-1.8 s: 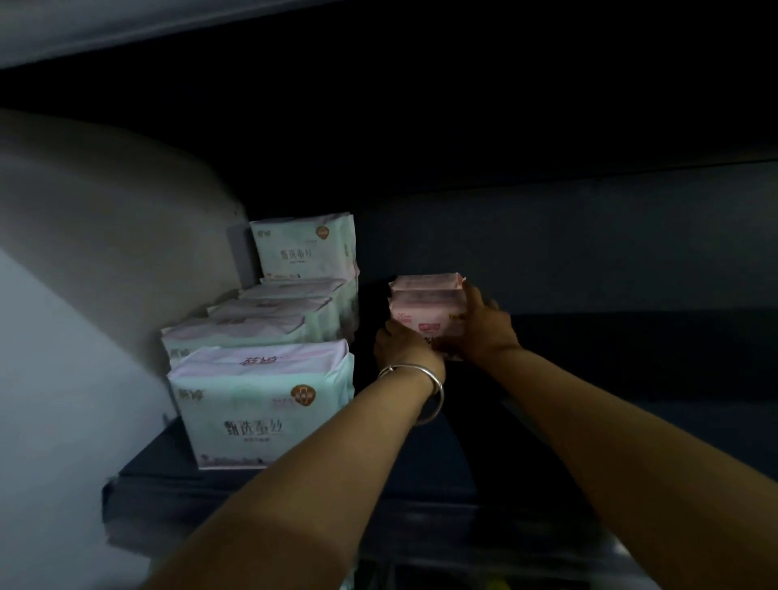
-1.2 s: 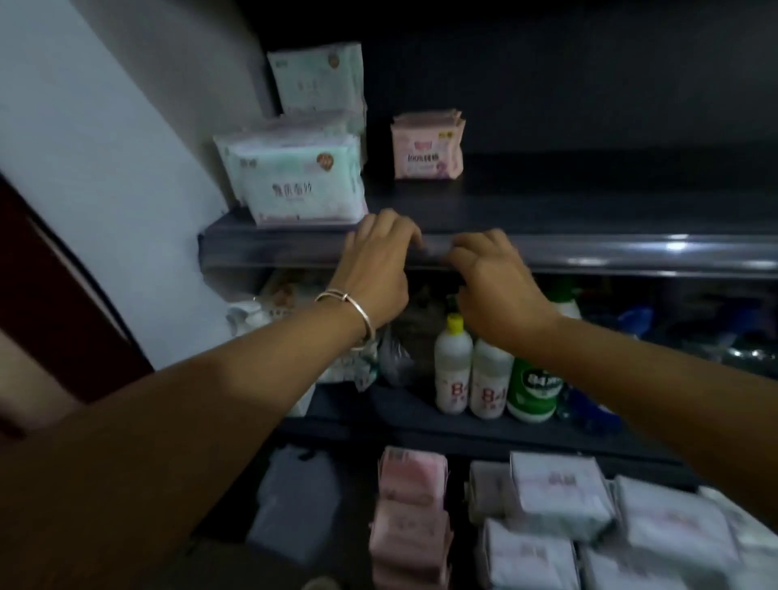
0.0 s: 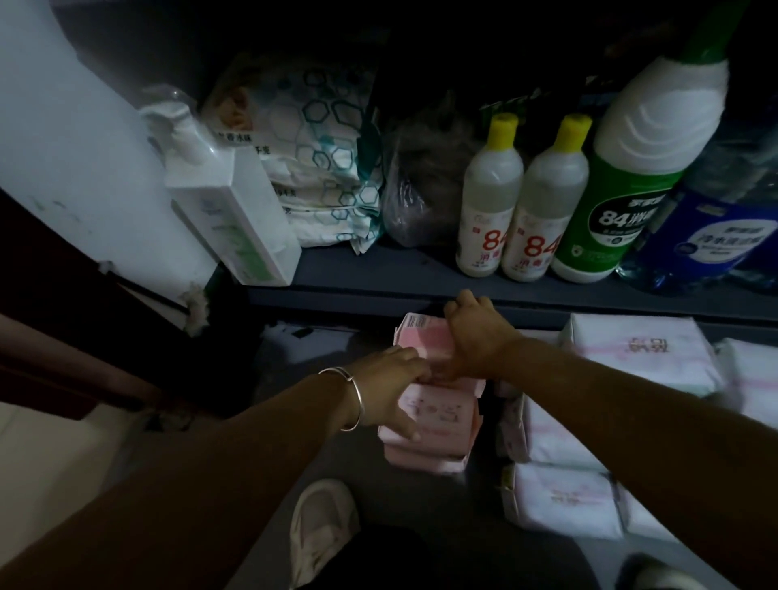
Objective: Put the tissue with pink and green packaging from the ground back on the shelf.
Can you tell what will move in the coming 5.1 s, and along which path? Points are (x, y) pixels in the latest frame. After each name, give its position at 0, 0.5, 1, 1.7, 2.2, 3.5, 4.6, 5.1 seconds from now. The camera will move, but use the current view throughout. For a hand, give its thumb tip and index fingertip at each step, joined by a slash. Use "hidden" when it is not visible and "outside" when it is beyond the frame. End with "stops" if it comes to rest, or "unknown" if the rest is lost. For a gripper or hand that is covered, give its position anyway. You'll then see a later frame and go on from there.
pink tissue pack: (432, 347) (458, 295) outside hidden outside outside outside outside
pink tissue pack: (432, 420) (435, 412) (582, 108) hidden outside outside stops
left hand: (424, 429)/(434, 372) (411, 420)/(435, 364) (483, 130)/(525, 73) outside outside outside outside outside
right hand: (427, 375)/(444, 313) (456, 289)/(476, 247) outside unknown

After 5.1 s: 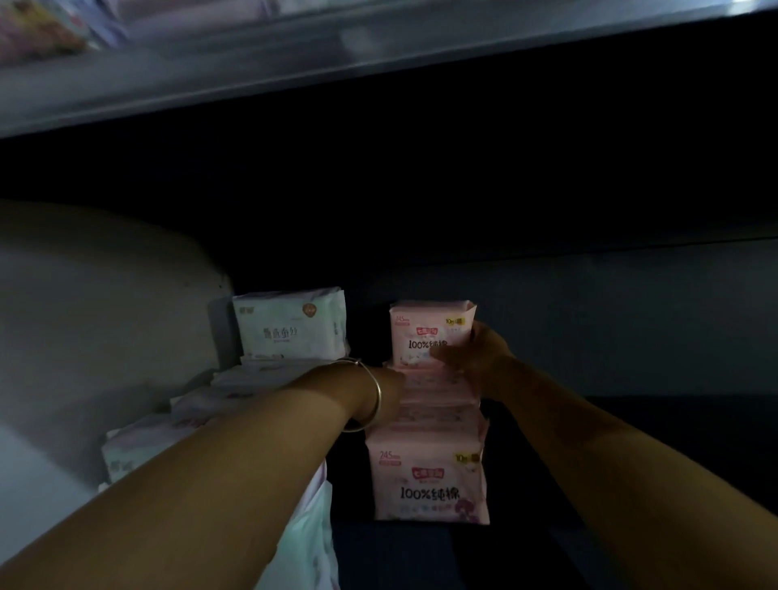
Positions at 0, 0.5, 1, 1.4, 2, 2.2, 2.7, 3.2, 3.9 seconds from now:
left hand: (397, 397)/(399, 387) (404, 402)/(403, 400) (475, 536)/(475, 449) outside outside outside unknown
right hand: (427, 356)/(440, 342) (438, 351)/(449, 352) (573, 582)/(532, 488) unknown

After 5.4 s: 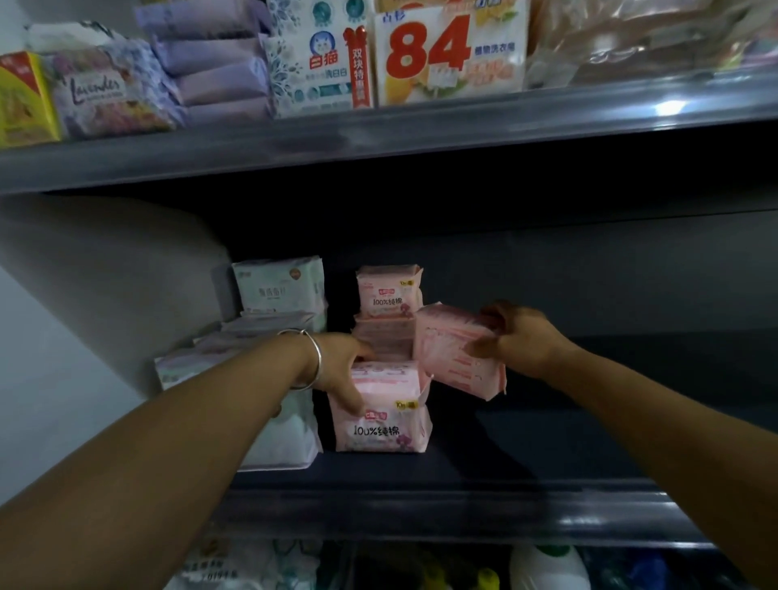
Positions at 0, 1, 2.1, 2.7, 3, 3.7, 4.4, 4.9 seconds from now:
pink tissue pack: (458, 350) (443, 308) (439, 281) (393, 306) stops
left hand: (366, 412)/(376, 368) (451, 325)/(411, 304) (360, 328)/(367, 319) (361, 330)/(362, 327) (359, 332)/(361, 335) outside/(512, 546) outside outside
right hand: (468, 344)/(474, 316) (464, 307)/(471, 288) (434, 289)/(442, 284) (395, 321)/(397, 305) (397, 323)/(409, 310) outside/(577, 567) outside outside

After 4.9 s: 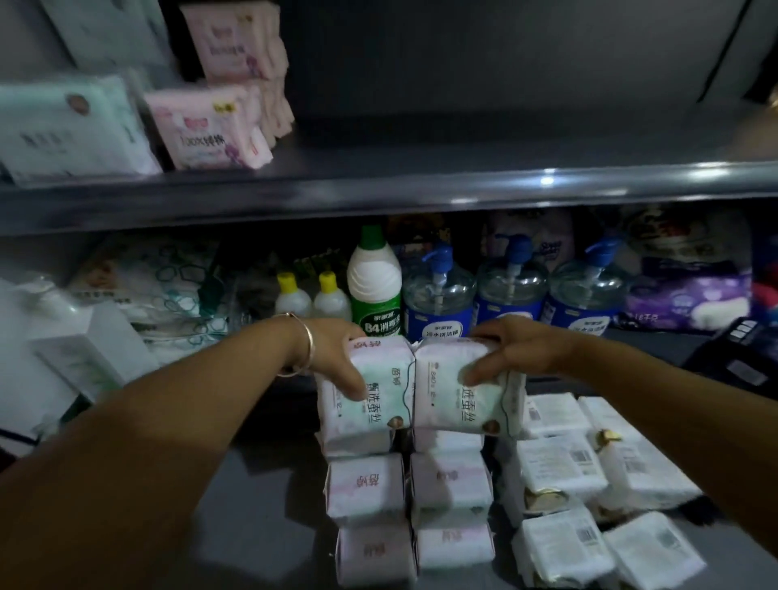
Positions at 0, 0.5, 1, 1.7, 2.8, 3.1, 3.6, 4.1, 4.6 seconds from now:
pink and green tissue pack: (367, 387) (376, 179) (390, 30) (359, 75) (359, 88) (349, 81) (349, 79) (349, 64) (348, 51)
pink and green tissue pack: (466, 387) (552, 174) (530, 16) (448, 42) (440, 60) (424, 63) (416, 73) (418, 59) (413, 57)
left hand: (361, 400)/(367, 368) (366, 211)/(377, 167) (378, 95)/(384, 30) (375, 79)/(346, 34) (353, 101)/(363, 48) (356, 88)/(368, 49) (358, 81)/(368, 40) (374, 39)/(373, 54) (404, 61)/(399, 70)
right hand: (462, 379)/(460, 361) (532, 184)/(519, 164) (513, 50)/(526, 28) (440, 59)/(463, 41) (435, 71)/(457, 43) (419, 76)/(441, 42) (412, 86)/(430, 54) (421, 71)/(438, 40) (438, 104)/(429, 56)

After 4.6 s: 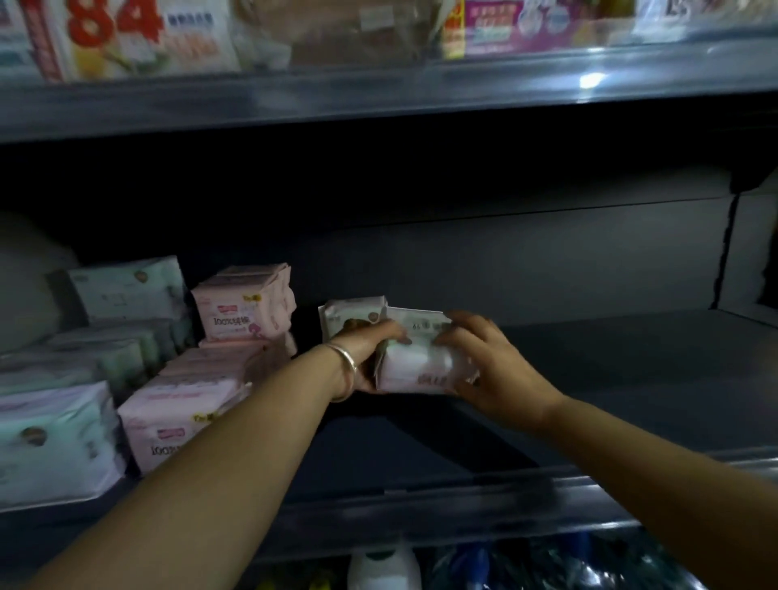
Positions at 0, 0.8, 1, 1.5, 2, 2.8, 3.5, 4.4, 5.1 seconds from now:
pink and green tissue pack: (419, 353) (421, 334) (430, 314) (425, 329) (419, 323) (418, 308) stops
left hand: (410, 338)/(404, 339) (402, 336)/(403, 325) (414, 336)/(418, 323) (360, 349)/(369, 319) (356, 350)/(370, 322) (395, 514)/(380, 456) outside outside outside/(444, 493)
right hand: (451, 383)/(436, 335) (418, 320)/(452, 264) (410, 324)/(424, 306) (433, 325)/(420, 292) (424, 325)/(413, 284) (448, 526)/(425, 454) outside outside (665, 569)/(638, 488)

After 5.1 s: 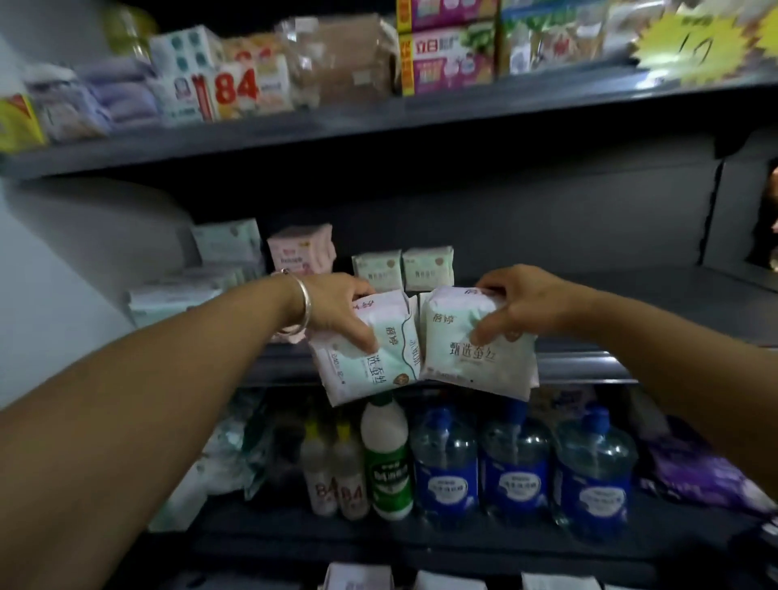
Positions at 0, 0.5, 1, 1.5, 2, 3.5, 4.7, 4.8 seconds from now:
pink and green tissue pack: (367, 347) (368, 283) (385, 268) (363, 264) (353, 264) (361, 288) (362, 262) (358, 260)
pink and green tissue pack: (477, 342) (434, 287) (434, 250) (414, 259) (413, 268) (404, 274) (410, 262) (408, 261)
left hand: (378, 349)/(384, 317) (383, 313)/(386, 263) (373, 253)/(372, 259) (368, 279)/(366, 245) (366, 281)/(362, 264) (370, 307)/(358, 286) (381, 263)/(386, 242) (392, 248)/(400, 256)
right hand: (473, 345)/(479, 320) (431, 293)/(444, 262) (443, 270)/(449, 230) (432, 277)/(429, 240) (433, 283)/(433, 247) (420, 289)/(422, 254) (418, 273)/(427, 245) (417, 270)/(423, 244)

